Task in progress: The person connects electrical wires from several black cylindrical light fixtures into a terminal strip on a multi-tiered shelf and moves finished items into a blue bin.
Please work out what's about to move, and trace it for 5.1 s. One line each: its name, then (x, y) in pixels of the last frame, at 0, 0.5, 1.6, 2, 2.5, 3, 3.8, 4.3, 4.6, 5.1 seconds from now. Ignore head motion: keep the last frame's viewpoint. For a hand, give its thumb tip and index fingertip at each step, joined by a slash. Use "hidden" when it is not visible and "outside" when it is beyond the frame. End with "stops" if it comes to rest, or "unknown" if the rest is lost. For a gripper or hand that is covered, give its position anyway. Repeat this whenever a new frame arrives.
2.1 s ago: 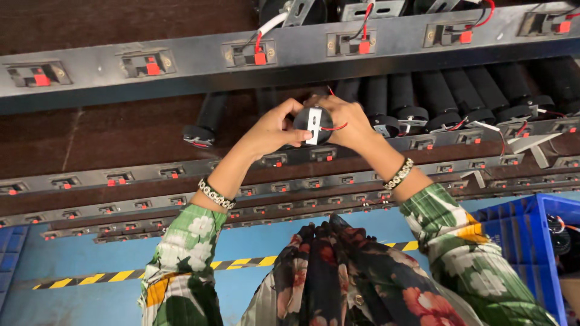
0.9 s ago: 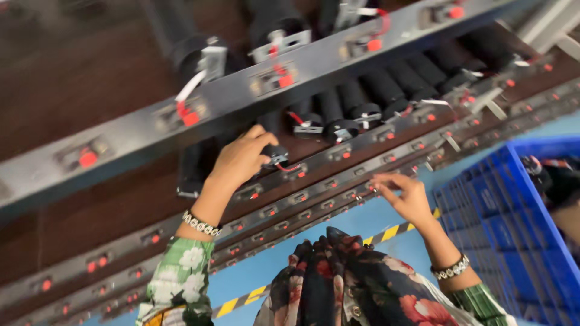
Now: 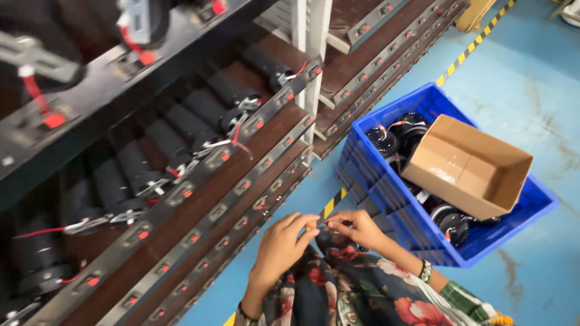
black cylindrical light fixture: (267, 66) hidden (275, 54) (277, 72) (278, 71) (279, 71) (278, 70) (282, 68) (282, 71) (278, 72)
left hand: (314, 233)/(312, 220) (297, 91)/(287, 76) (310, 75)/(305, 74) (311, 97)/(312, 93) (312, 96)/(313, 96) (315, 94)/(315, 95) (315, 90)/(315, 91) (323, 95)/(322, 88) (321, 93)/(320, 87) (319, 88)/(317, 92)
right hand: (330, 225)/(326, 222) (355, 190)/(348, 189) (325, 120)/(320, 121) (307, 115)/(304, 115) (303, 107)/(301, 109) (304, 103)/(305, 113) (304, 105)/(304, 115) (309, 105)/(304, 116) stops

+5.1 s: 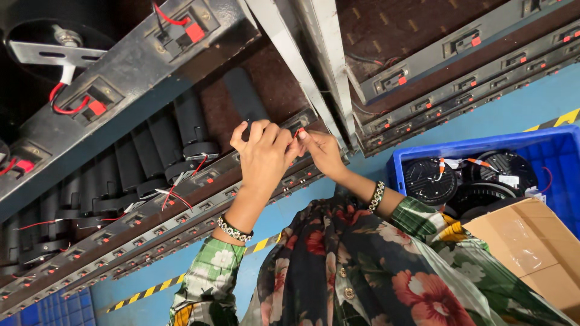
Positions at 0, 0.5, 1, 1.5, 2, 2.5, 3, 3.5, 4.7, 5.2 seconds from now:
black cylindrical light fixture: (246, 101) (247, 100) (247, 100) (249, 103) (263, 99) (264, 77) (249, 74) stops
black cylindrical light fixture: (193, 127) (193, 127) (193, 127) (193, 127) (193, 127) (193, 127) (193, 127) (193, 127) (187, 116) (206, 120)
left hand: (294, 135)/(286, 143) (297, 135)/(287, 142) (299, 136)/(288, 143) (296, 154)/(286, 132) (261, 138)/(258, 119) (263, 111)/(259, 88) (154, 175)/(143, 159) (142, 220)/(137, 210) (179, 149)/(155, 147) (193, 171)/(179, 173)
right hand: (302, 134)/(298, 146) (301, 135)/(297, 149) (301, 136)/(296, 148) (307, 148)/(307, 157) (329, 162)/(329, 166) (341, 170)/(340, 171) (344, 179)/(342, 180) (242, 173)/(235, 168) (198, 146)/(189, 142) (216, 162)/(207, 159)

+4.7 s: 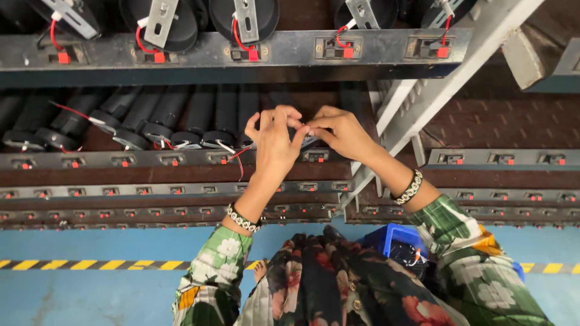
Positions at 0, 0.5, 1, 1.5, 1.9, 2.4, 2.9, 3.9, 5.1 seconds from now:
black cylindrical light fixture: (285, 107) (297, 119) (302, 121) (308, 119) (337, 109) (332, 115) (317, 113) (318, 117) (325, 115)
left hand: (305, 126)/(296, 114) (298, 148)/(287, 143) (305, 149)/(294, 147) (309, 160)/(302, 140) (321, 134)/(322, 117) (302, 193)/(299, 184) (312, 173)/(313, 168) (307, 165)/(312, 166) (312, 165)/(317, 172)
right hand: (312, 132)/(306, 125) (317, 151)/(310, 146) (314, 155)/(311, 148) (322, 145)/(320, 142) (338, 133)/(334, 134) (326, 159)/(326, 155) (320, 153)/(322, 149) (312, 157)/(310, 154) (321, 151)/(324, 152)

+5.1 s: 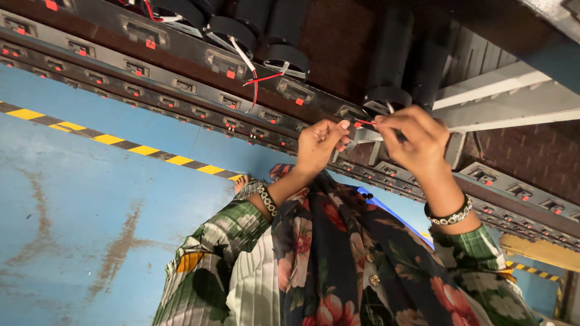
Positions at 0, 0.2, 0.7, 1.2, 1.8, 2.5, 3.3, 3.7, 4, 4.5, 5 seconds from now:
black cylindrical light fixture: (391, 68) (380, 76) (383, 57) (389, 65) (392, 63) (392, 67) (401, 72) (416, 71) (406, 78) (428, 75) (415, 89)
left hand: (345, 125)/(344, 134) (344, 125)/(345, 135) (343, 124)/(344, 136) (344, 123)/(346, 137) (349, 126)/(348, 143) (349, 128)/(348, 146) (349, 131)/(346, 148) (350, 131)/(347, 149) (350, 131)/(347, 149) (355, 134)/(351, 153) (357, 132)/(353, 152)
right hand: (380, 118)/(385, 122) (377, 132)/(380, 133) (390, 102)/(393, 102) (375, 120)/(376, 120) (396, 113)/(394, 111) (397, 123)/(386, 115) (404, 129)/(401, 124) (426, 127)/(422, 122) (399, 132)/(390, 123) (452, 109)/(444, 105) (390, 142)/(386, 139)

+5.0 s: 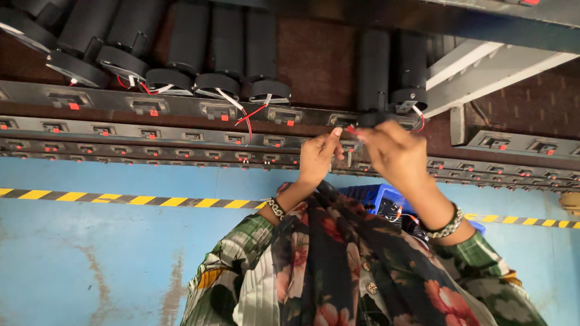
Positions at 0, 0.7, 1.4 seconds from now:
left hand: (338, 131)/(341, 150) (338, 132)/(341, 152) (392, 38)/(352, 30)
right hand: (365, 134)/(361, 132) (360, 129)/(363, 117) (380, 109)/(382, 107)

